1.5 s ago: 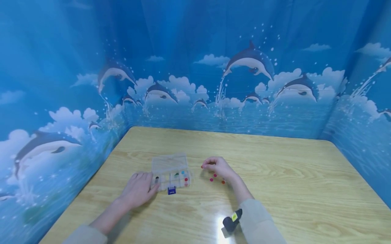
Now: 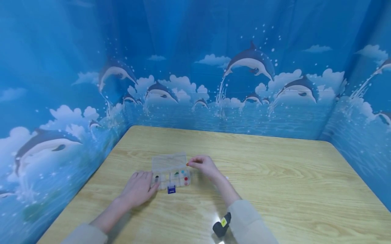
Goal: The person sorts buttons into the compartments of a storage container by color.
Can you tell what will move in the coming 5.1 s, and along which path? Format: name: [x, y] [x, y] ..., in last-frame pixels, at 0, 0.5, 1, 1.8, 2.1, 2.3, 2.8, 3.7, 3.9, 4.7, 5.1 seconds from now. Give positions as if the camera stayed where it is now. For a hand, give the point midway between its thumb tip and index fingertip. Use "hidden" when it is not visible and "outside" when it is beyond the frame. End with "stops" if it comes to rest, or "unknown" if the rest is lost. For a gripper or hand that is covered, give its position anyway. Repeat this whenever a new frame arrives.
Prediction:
orange button: [187, 165] [183, 167] [180, 169] [176, 173] [176, 175] [175, 180] stops
right hand: [188, 164] [183, 166] [179, 169] [176, 172] [175, 172] [176, 172] [184, 164] [206, 158] [210, 158] [221, 167] [223, 172]

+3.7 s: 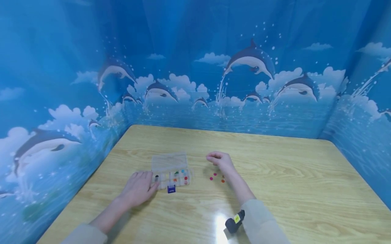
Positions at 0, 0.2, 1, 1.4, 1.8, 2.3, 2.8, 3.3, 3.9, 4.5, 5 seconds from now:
orange button: [224, 176] [224, 176] [224, 176] [224, 176] [223, 177] [224, 177] [224, 176] [223, 169] [221, 162] [212, 161] [205, 160]
right hand: [206, 157] [210, 157] [221, 166] [223, 171] [223, 175] [223, 177] [223, 175] [223, 168] [221, 162] [212, 161] [206, 159]

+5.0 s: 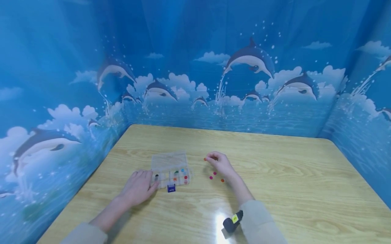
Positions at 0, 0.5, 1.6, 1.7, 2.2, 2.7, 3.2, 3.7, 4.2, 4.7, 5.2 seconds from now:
orange button: [205, 159] [197, 161] [181, 169] [181, 170] [178, 173] [175, 179] stops
right hand: [205, 158] [198, 160] [181, 169] [181, 170] [178, 173] [177, 173] [181, 167] [193, 159] [208, 156] [218, 162] [220, 171]

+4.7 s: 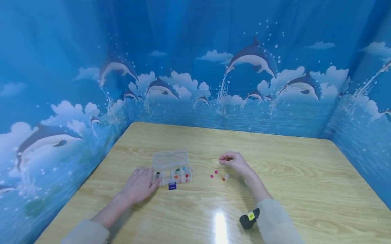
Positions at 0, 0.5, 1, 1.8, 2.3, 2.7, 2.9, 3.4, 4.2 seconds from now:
orange button: [223, 179] [223, 179] [223, 179] [223, 179] [224, 178] [222, 172] [221, 169] [214, 166] [207, 161]
right hand: [219, 161] [221, 170] [221, 177] [223, 179] [223, 177] [223, 172] [221, 170] [215, 166] [207, 161]

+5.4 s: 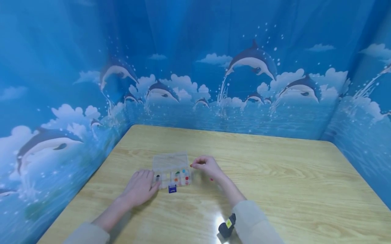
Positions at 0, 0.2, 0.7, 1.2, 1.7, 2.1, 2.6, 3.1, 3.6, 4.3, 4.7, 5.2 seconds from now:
orange button: [191, 165] [188, 167] [184, 170] [180, 172] [179, 173] [178, 181] stops
right hand: [192, 166] [189, 167] [184, 170] [181, 172] [179, 174] [179, 174] [187, 168] [202, 162] [213, 161] [216, 166] [215, 171] [215, 174]

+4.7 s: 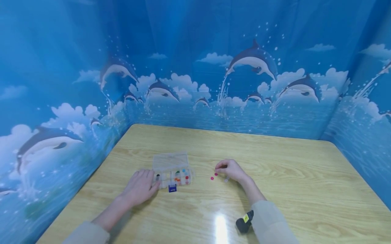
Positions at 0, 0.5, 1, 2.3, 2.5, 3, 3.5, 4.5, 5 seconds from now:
pink button: [216, 174] [215, 174] [215, 174] [210, 177] [210, 177] [209, 176] [202, 168] [189, 168] [182, 170]
right hand: [215, 170] [215, 173] [215, 175] [208, 177] [209, 177] [209, 174] [203, 168] [189, 168] [182, 170]

